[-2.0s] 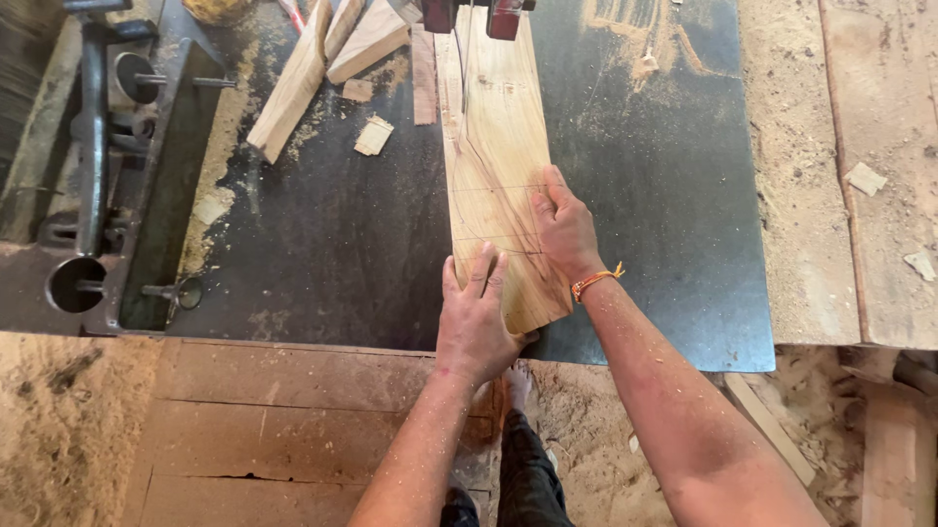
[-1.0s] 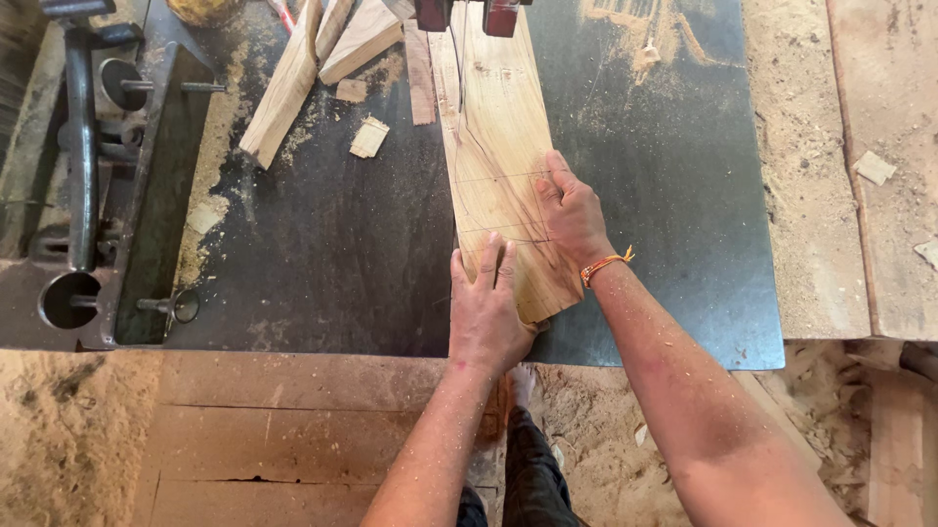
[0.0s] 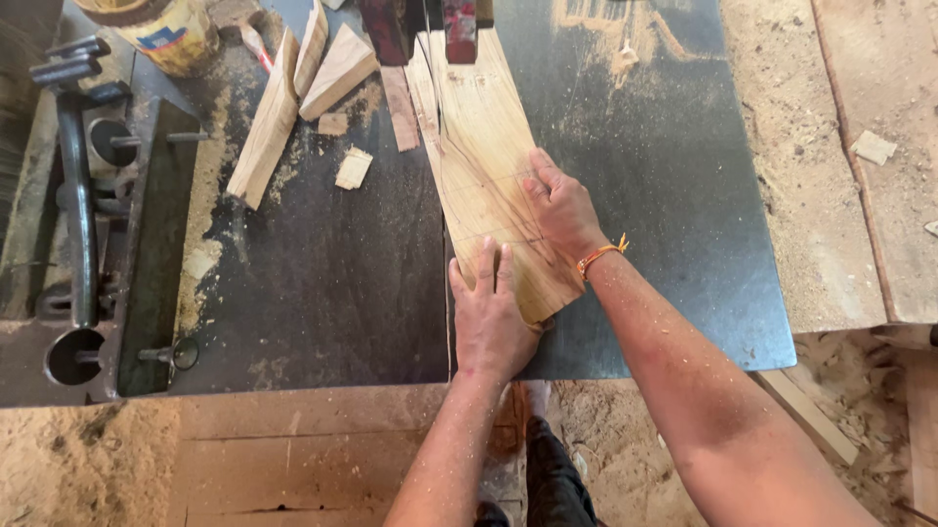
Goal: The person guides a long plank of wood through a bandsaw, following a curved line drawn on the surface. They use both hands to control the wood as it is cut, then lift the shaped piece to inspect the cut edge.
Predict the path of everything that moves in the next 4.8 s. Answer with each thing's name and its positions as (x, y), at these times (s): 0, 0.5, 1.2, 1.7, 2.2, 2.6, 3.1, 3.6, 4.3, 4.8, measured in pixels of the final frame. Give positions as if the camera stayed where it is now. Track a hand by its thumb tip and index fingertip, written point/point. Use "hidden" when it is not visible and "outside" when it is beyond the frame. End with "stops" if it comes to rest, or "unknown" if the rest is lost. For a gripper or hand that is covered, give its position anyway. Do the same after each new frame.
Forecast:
long pale wooden plank with a curved edge: (485, 161) (485, 158) (485, 149) (489, 143) (489, 137) (492, 134) (490, 126) (485, 120) (486, 112) (488, 112)
left hand: (546, 321)/(497, 248) (549, 312)/(500, 238) (551, 303)/(501, 229) (551, 301)/(504, 226) (552, 295)/(504, 219) (556, 290)/(507, 213) (546, 286)/(502, 206) (536, 285)/(495, 207) (537, 277)/(496, 197) (537, 274)/(496, 193)
right hand: (527, 180)/(535, 155) (528, 172)/(535, 146) (526, 163)/(533, 137) (526, 191)/(540, 154) (527, 183)/(544, 150) (529, 176)/(548, 144) (527, 169)/(547, 139) (516, 189)/(541, 151) (517, 179)/(543, 143) (519, 172)/(546, 138)

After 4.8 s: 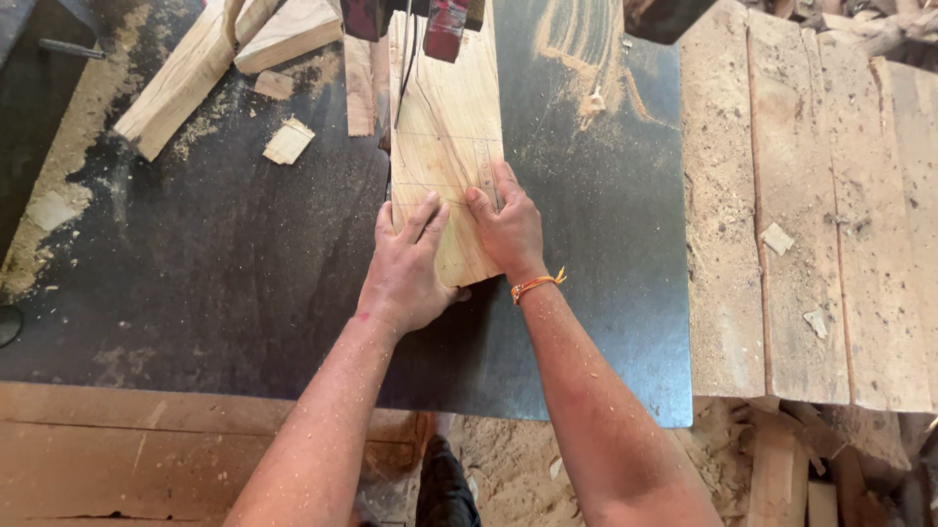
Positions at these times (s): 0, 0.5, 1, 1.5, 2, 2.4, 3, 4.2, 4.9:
long pale wooden plank with a curved edge: (447, 120) (448, 119) (451, 118) (451, 113) (451, 106) (450, 105) (452, 113) (463, 110) (495, 123)
left hand: (467, 297)/(440, 206) (480, 277)/(469, 214) (485, 283)/(473, 214) (482, 277)/(473, 207) (483, 280)/(470, 202) (483, 271)/(467, 195) (480, 256)/(468, 195) (476, 279)/(476, 220) (512, 311)/(467, 269)
right hand: (467, 189)/(499, 160) (474, 185)/(500, 158) (477, 182)/(504, 156) (477, 176)/(504, 152) (476, 171)/(503, 147) (476, 167)/(505, 146) (478, 176)/(495, 156) (496, 203)/(497, 183) (537, 232)/(552, 204)

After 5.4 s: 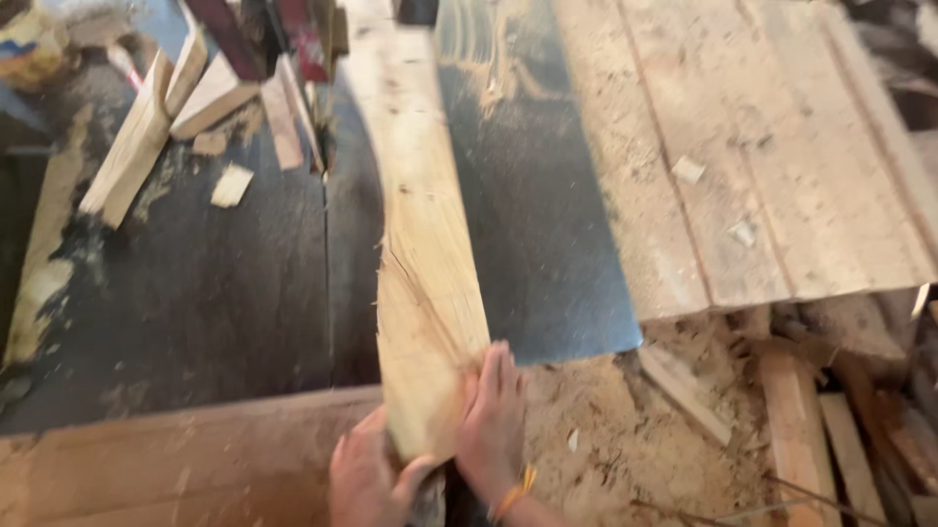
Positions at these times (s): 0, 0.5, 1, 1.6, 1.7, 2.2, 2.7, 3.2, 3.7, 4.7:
long pale wooden plank with a curved edge: (422, 212) (460, 262) (449, 283) (491, 277) (491, 280) (495, 278) (446, 300) (456, 299) (569, 239) (560, 243)
left hand: (427, 457)/(384, 403) (201, 427)/(201, 356) (318, 387)/(259, 341) (426, 387)/(385, 309) (428, 389)/(390, 313) (438, 375)/(395, 302) (413, 385)/(369, 306) (400, 388)/(356, 311) (513, 295)/(487, 212) (492, 301)/(469, 220)
right hand: (466, 382)/(492, 347) (378, 502)/(380, 451) (564, 357)/(563, 346) (590, 283)/(590, 292) (591, 271)/(591, 279) (624, 237)/(614, 243) (640, 217)/(625, 224) (626, 243)/(613, 244) (740, 222)/(712, 229) (407, 165)/(383, 121)

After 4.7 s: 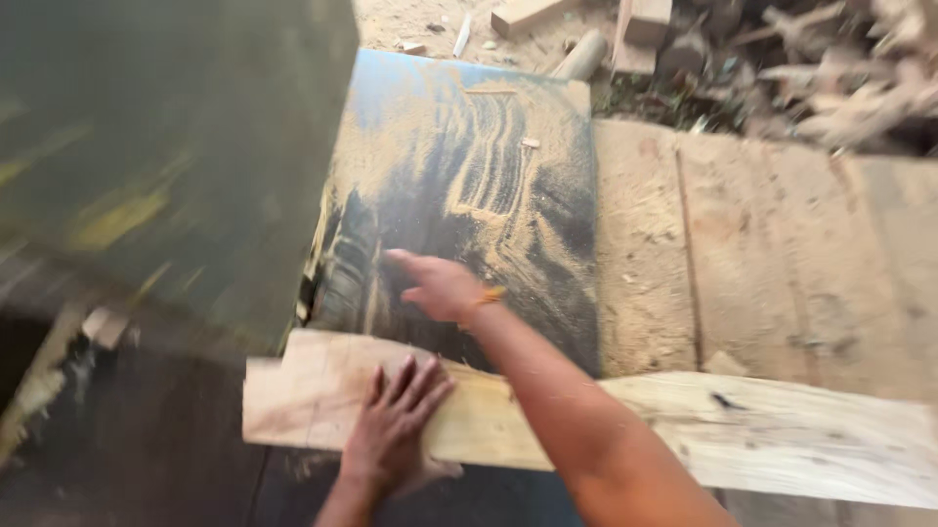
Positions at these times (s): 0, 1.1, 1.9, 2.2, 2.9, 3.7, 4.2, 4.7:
long pale wooden plank with a curved edge: (550, 422) (559, 427) (564, 400) (564, 384) (547, 353) stops
left hand: (458, 471)/(453, 373) (459, 475)/(450, 377) (456, 459)/(461, 359) (458, 444)/(459, 344) (449, 420)/(445, 323) stops
right hand: (409, 297)/(394, 250) (615, 343)/(636, 324) (732, 422)/(720, 411) (732, 410)/(719, 402) (714, 372)/(703, 364) (716, 377)/(702, 366) (715, 380)/(700, 366) (715, 387)/(705, 371)

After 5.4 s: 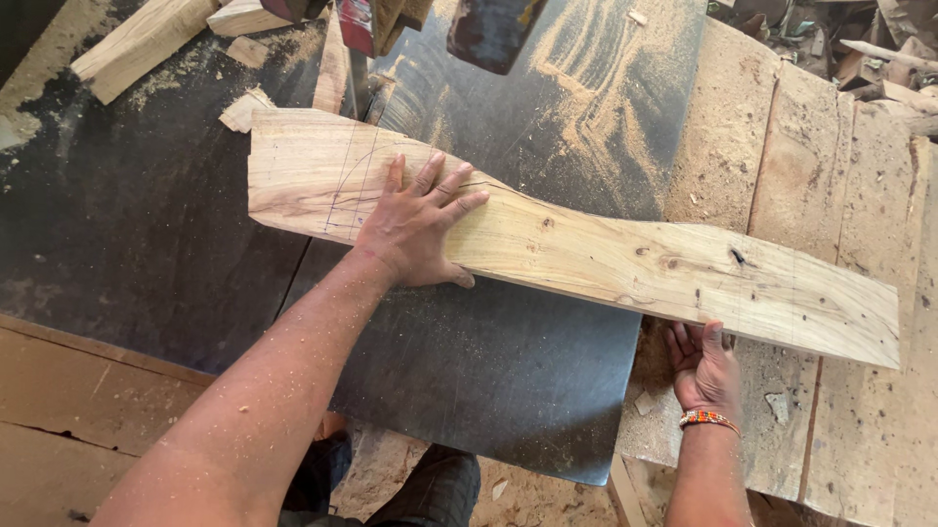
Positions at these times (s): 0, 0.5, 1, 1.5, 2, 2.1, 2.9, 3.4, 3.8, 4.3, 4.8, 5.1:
left hand: (466, 292)/(483, 192) (464, 294)/(481, 191) (465, 293)/(485, 190) (470, 285)/(487, 183) (466, 280)/(487, 181) (466, 283)/(486, 183) (468, 280)/(490, 181) (469, 274)/(491, 176) (470, 271)/(491, 174) (469, 263)/(492, 166) (467, 272)/(490, 176) (467, 263)/(492, 165)
right hand: (715, 322)/(703, 310) (716, 324)/(703, 313) (717, 325)/(703, 317) (728, 311)/(708, 308) (721, 312)/(708, 310) (721, 316)/(710, 315) (722, 324)/(708, 325) (726, 322)/(711, 321) (730, 321)/(711, 321) (726, 322)/(709, 323) stops

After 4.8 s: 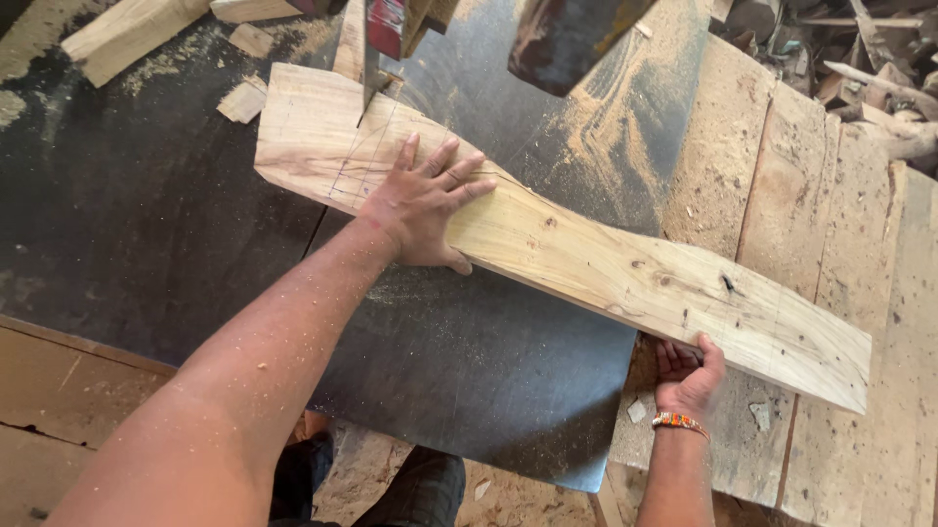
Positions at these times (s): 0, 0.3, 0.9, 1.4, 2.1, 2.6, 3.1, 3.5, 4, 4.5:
long pale wooden plank with a curved edge: (561, 253) (562, 245) (563, 241) (562, 234) (566, 227) (566, 221) (566, 214) (569, 209) stops
left hand: (465, 276)/(491, 180) (465, 266)/(493, 169) (465, 259)/(495, 164) (465, 255)/(494, 159) (469, 249)/(499, 151) (470, 245)/(497, 145) (472, 239)/(498, 137) (477, 234)/(499, 134) (477, 233)/(493, 137) (476, 230)/(499, 129)
right hand: (706, 337)/(694, 340) (707, 335)/(693, 338) (709, 330)/(694, 331) (713, 326)/(693, 328) (715, 317)/(692, 323) (715, 311)/(686, 322) (717, 305)/(682, 320) (721, 297)/(680, 314) stops

